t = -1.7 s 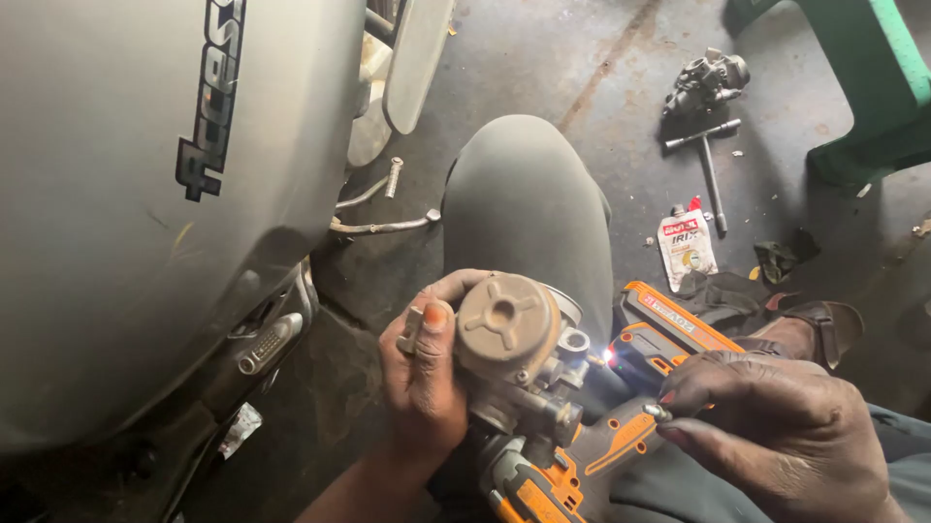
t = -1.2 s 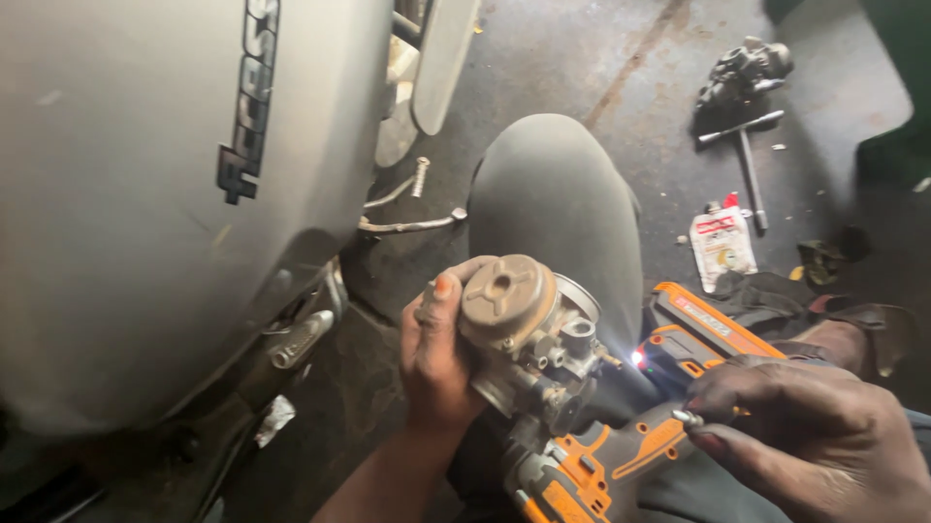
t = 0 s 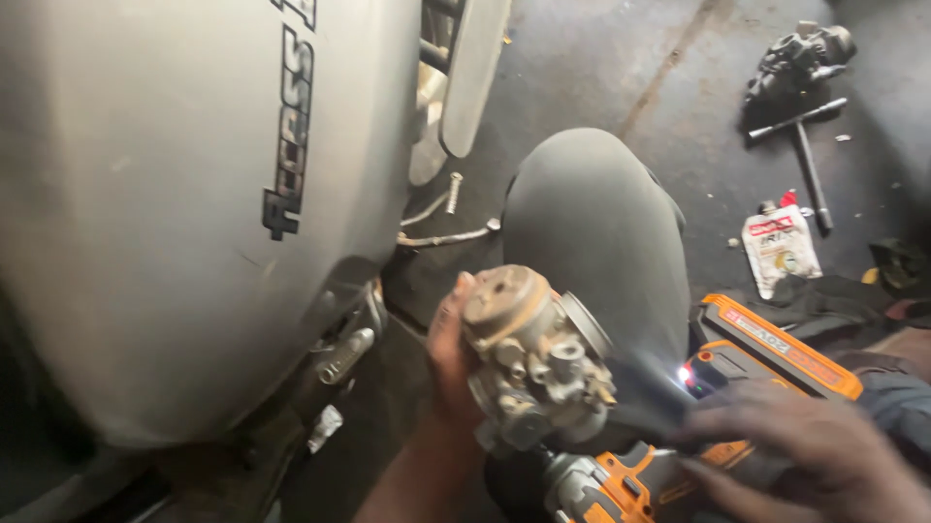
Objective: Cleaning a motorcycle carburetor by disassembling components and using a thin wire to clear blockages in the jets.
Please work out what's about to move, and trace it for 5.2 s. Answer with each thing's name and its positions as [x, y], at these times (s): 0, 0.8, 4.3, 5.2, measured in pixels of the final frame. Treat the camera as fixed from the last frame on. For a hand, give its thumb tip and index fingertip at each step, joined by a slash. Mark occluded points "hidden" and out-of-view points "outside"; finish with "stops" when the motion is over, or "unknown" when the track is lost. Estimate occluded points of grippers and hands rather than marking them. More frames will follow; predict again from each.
carburetor with round brown cap: [535, 357] [543, 342] [589, 354] [556, 351]
left hand: [457, 274]/[526, 284] [458, 268]/[517, 260] [502, 298]/[546, 281] [453, 281]/[523, 264]
right hand: [706, 468]/[699, 430] [741, 520]/[687, 458] unknown

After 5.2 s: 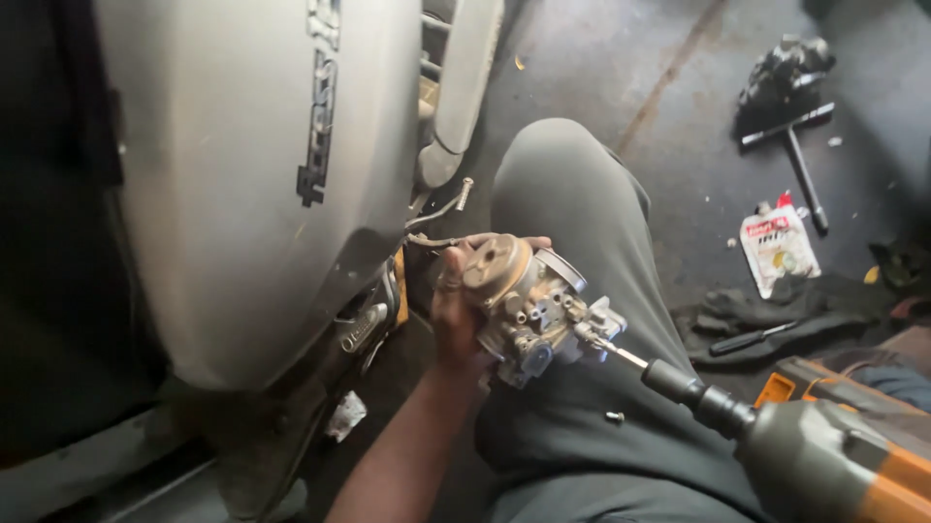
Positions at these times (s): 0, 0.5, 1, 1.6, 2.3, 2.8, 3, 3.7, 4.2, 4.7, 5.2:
carburetor with round brown cap: [527, 308] [508, 307] [500, 298] [509, 304] [496, 329] [496, 321] [493, 316] [509, 331] [507, 332] [516, 329] [523, 339]
orange cordless impact driver: hidden hidden [740, 458] [718, 466] [784, 464] [833, 452] [887, 451] [867, 261] [849, 296] [842, 272] [842, 272]
small metal valve cover: hidden hidden [538, 391] [537, 414] hidden hidden hidden hidden hidden hidden hidden
left hand: [444, 247]/[504, 239] [433, 250]/[498, 243] [426, 245]/[490, 236] [420, 267]/[472, 246] [398, 327]/[463, 273] [399, 327]/[460, 275] [398, 322]/[458, 271] [418, 314]/[481, 271] [418, 319]/[468, 279] [425, 309]/[485, 270] [432, 315]/[481, 277]

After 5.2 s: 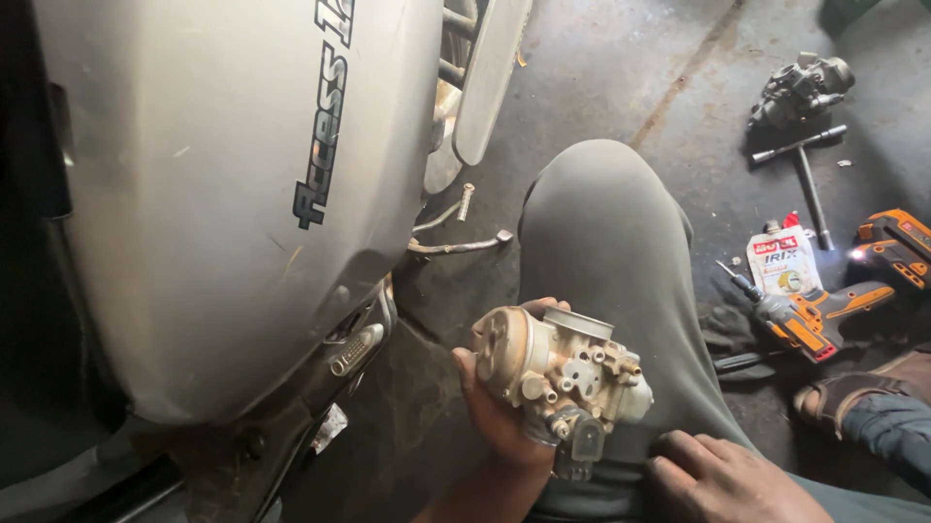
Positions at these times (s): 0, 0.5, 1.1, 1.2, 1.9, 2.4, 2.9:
carburetor with round brown cap: [561, 381] [573, 394] [576, 369] [571, 360] [604, 413] [592, 384] [567, 354]
left hand: [452, 352]/[510, 307] [459, 364]/[519, 325] [468, 336]/[530, 296] [465, 336]/[531, 293] [509, 338]/[581, 321] [529, 294]/[596, 306] [517, 264]/[580, 279]
right hand: [689, 495]/[660, 458] [674, 486]/[661, 454] [589, 492]/[593, 450] [585, 490]/[589, 456] outside/[627, 482] [684, 512]/[655, 478] [667, 490]/[672, 484]

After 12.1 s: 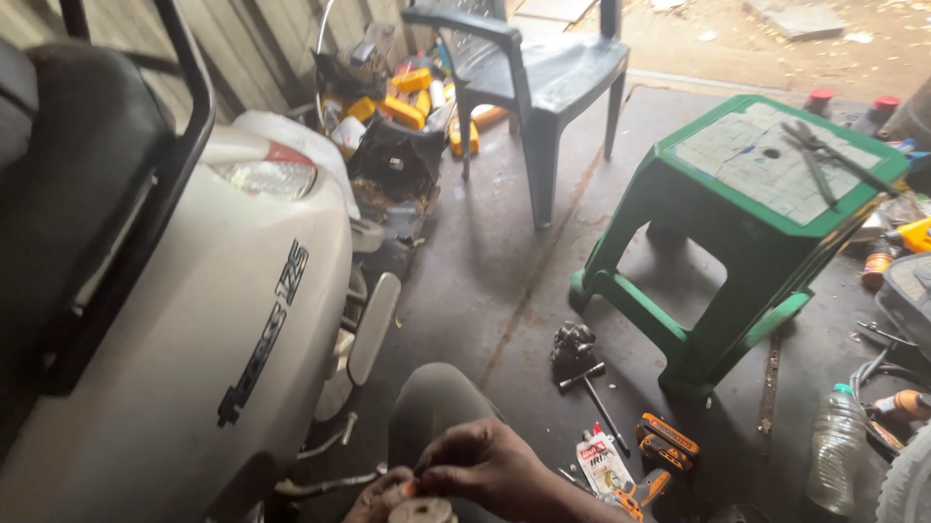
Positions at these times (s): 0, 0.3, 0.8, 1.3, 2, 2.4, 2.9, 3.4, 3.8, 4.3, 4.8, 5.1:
carburetor with round brown cap: [422, 513] [442, 505] [423, 517] outside stops
thin yellowish wire: hidden hidden [504, 405] [491, 413] [491, 405] [489, 438] [518, 417] [524, 430] [529, 441] [533, 451] [529, 442] [561, 469]
left hand: [398, 486]/[412, 487] [381, 508]/[401, 507] [375, 455]/[391, 474] [373, 461]/[392, 481] [377, 459]/[396, 477] [376, 460]/[397, 477] [373, 462]/[395, 477] [372, 461]/[395, 478] [374, 460]/[397, 477] [379, 462]/[397, 474] stops
right hand: [426, 488]/[423, 482] [506, 412]/[499, 407] [487, 489]/[478, 477] [475, 506]/[463, 496] [477, 507]/[469, 501] [472, 517]/[462, 506] [468, 510]/[464, 501] [467, 509]/[456, 499] [472, 515]/[459, 498] [472, 521]/[455, 502] outside/[460, 513] outside/[468, 515]

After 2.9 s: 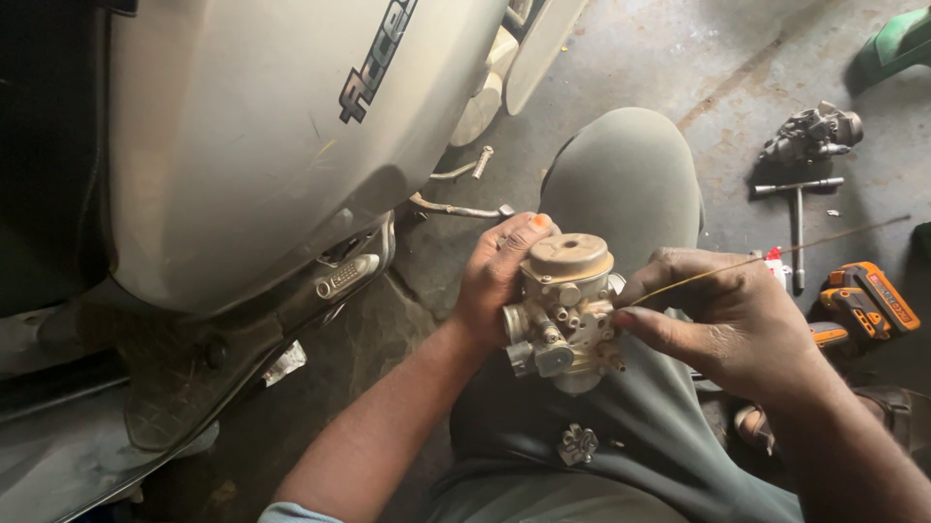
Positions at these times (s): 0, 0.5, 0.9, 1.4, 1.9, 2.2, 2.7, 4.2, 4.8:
carburetor with round brown cap: [566, 309] [565, 310] [564, 311] [567, 311] [567, 311] [567, 311] [574, 309] [560, 290] [587, 301]
thin yellowish wire: [764, 257] [765, 277] [766, 294] [774, 308] [774, 296] [790, 345] hidden hidden hidden
left hand: [535, 220]/[553, 248] [535, 219]/[553, 250] [535, 219]/[553, 249] [539, 224]/[554, 246] [543, 228]/[555, 249] [543, 228]/[554, 246] [536, 228]/[555, 247] [530, 198]/[538, 215] [597, 205]/[606, 239]
right hand: [626, 322]/[623, 311] [627, 322]/[617, 306] [628, 330]/[621, 307] [630, 336]/[621, 310] [630, 343]/[624, 323] [627, 349]/[621, 327] [851, 277]/[800, 267] [678, 385]/[675, 363] [784, 337]/[810, 284]

